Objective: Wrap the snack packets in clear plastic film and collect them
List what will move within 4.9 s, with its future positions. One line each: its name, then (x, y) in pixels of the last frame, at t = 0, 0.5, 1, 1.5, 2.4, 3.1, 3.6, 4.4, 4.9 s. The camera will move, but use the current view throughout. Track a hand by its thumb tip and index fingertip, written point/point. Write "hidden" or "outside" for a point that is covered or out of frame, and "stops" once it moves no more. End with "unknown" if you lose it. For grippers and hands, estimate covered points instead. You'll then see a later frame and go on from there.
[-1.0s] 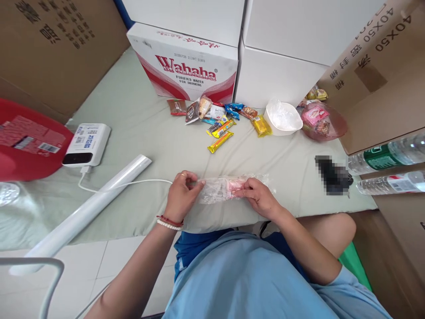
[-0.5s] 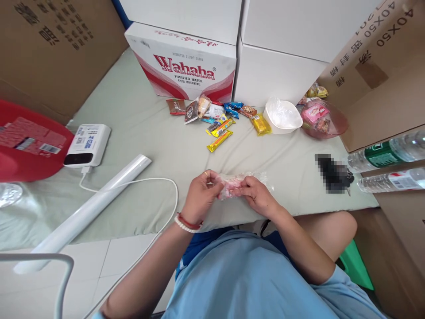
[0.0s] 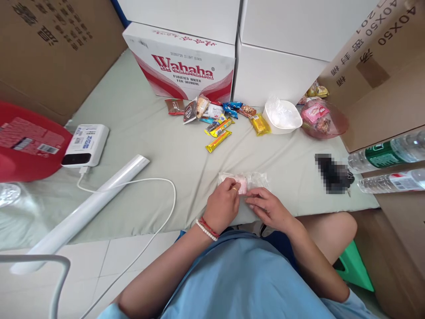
pink snack packet in clear film: (236, 184) (237, 184) (237, 184) (236, 184) (237, 184) (299, 160) (332, 118) stops
clear plastic film sheet: hidden hidden hidden hidden hidden hidden hidden (301, 103) (277, 126)
left hand: (236, 193)/(243, 188) (236, 192)/(241, 187) (238, 195)/(242, 187) (239, 199)/(243, 193) (235, 189)/(235, 184) (237, 211)/(245, 209) (204, 206)/(213, 195) (204, 208)/(213, 198) (201, 209)/(208, 203)
right hand: (254, 205)/(243, 202) (276, 175)/(273, 173) (260, 187)/(264, 177) (258, 179)/(262, 182) (245, 180)/(242, 185) (307, 161)/(309, 160) (336, 118)/(330, 117) (310, 106)/(304, 105) (284, 131)/(290, 132)

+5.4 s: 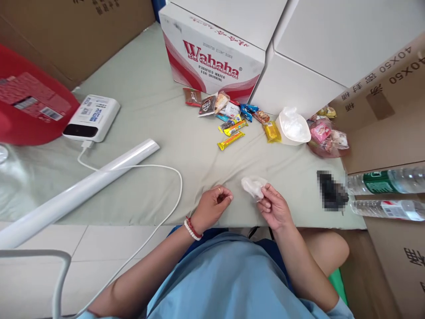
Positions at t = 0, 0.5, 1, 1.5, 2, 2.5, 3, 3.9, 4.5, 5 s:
clear plastic film sheet: (254, 186) (251, 194) (243, 196) (253, 191) (252, 201) (248, 199) (246, 194) (252, 186) (253, 184) (254, 180)
left hand: (234, 196)/(233, 200) (236, 201)/(232, 204) (227, 202)/(220, 203) (252, 207)/(248, 200) (234, 193)/(228, 194) (240, 195)/(234, 200) (217, 175)/(209, 184) (226, 201)/(229, 198) (229, 189)/(227, 191) (239, 191)/(237, 194)
right hand: (261, 189)/(265, 189) (270, 187)/(272, 188) (266, 188)/(261, 185) (258, 193)/(262, 198) (280, 188)/(280, 188) (254, 189)/(256, 191) (290, 189)/(289, 191) (287, 187)/(287, 189) (284, 194)/(286, 195) (252, 188)/(253, 192)

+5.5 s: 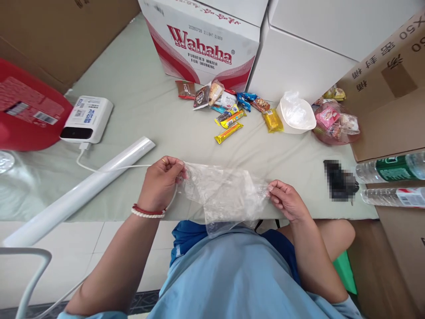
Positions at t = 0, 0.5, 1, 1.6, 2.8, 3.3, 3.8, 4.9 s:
clear plastic film sheet: (227, 195) (233, 194) (230, 194) (235, 186) (228, 183) stops
white snack packet: (227, 100) (227, 100) (227, 100) (227, 100) (227, 100) (227, 100) (222, 99) (220, 181)
left hand: (184, 163)/(181, 167) (221, 222)/(235, 214) (208, 151)/(206, 158) (215, 133)/(214, 133) (212, 174)/(211, 156) (213, 177)/(212, 157) (213, 177)/(212, 160) (210, 178)/(211, 162)
right hand: (267, 187)/(270, 190) (269, 185)/(272, 188) (271, 191)/(274, 194) (274, 194)/(280, 185) (271, 161)/(272, 151) (268, 128)/(269, 120) (225, 108)/(225, 89) (219, 152)/(222, 147)

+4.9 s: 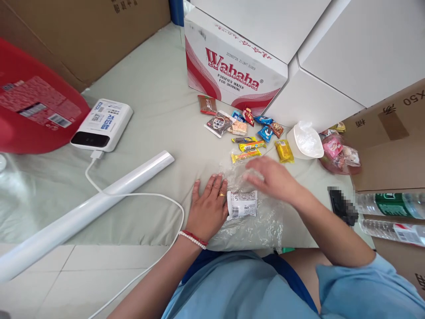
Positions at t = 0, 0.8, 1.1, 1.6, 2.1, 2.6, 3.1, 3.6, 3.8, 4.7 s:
white snack packet: (242, 204) (242, 204) (242, 204) (242, 204) (242, 204) (242, 204) (233, 210) (247, 196) (243, 196) (244, 196)
light blue snack packet: (238, 117) (251, 108) (256, 185) (255, 187) (244, 203) (245, 191) (240, 205) (254, 196) (248, 196) (248, 194)
left hand: (227, 200)/(228, 182) (227, 199)/(230, 183) (228, 200)/(229, 183) (227, 200)/(230, 183) (228, 200)/(230, 184) (228, 199)/(229, 183) (227, 199)/(229, 184) (230, 199)/(231, 184) (229, 199)/(229, 183) (220, 201)/(218, 183)
right hand: (242, 176)/(243, 170) (250, 109)/(252, 114) (264, 190)/(261, 189) (263, 191)/(254, 188) (242, 220)/(240, 189) (250, 193)/(241, 187) (238, 221)/(236, 190) (253, 205)/(248, 182) (248, 209)/(244, 183) (252, 207)/(244, 180)

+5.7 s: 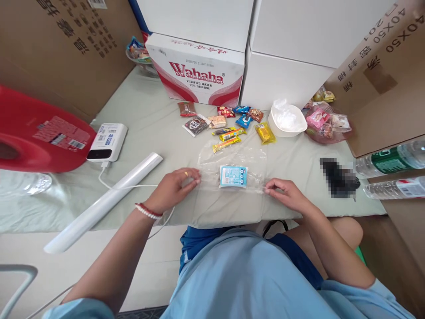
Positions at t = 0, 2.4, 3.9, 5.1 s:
clear plastic film sheet: (232, 188) (248, 149) (214, 173) (211, 166)
left hand: (200, 180)/(200, 182) (241, 179)/(245, 163) (212, 171)/(216, 169) (208, 149)/(209, 149)
right hand: (266, 190)/(267, 192) (329, 101)/(334, 95) (237, 182)/(225, 176) (238, 184)/(225, 185)

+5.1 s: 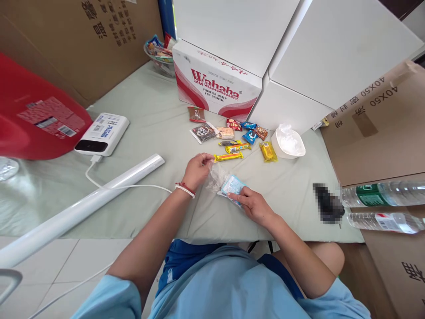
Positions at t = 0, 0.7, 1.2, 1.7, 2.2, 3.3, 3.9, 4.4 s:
clear plastic film sheet: (222, 181) (237, 196) (231, 182) (235, 185) (245, 197) (244, 187) (247, 178) hidden
white snack packet: hidden hidden hidden hidden hidden (244, 187) (247, 178) hidden
left hand: (214, 159)/(214, 159) (235, 185)/(236, 185) (247, 193)/(249, 194) (241, 208)/(248, 205) (238, 199)/(246, 195) (253, 210)/(258, 198) (179, 129)/(182, 130) (168, 78)/(167, 66)
right hand: (239, 200)/(226, 199) (238, 200)/(228, 203) (245, 207)/(236, 208) (245, 192)/(235, 187) (254, 200)/(255, 196) (256, 187)/(248, 184) (255, 177)/(255, 173) unknown

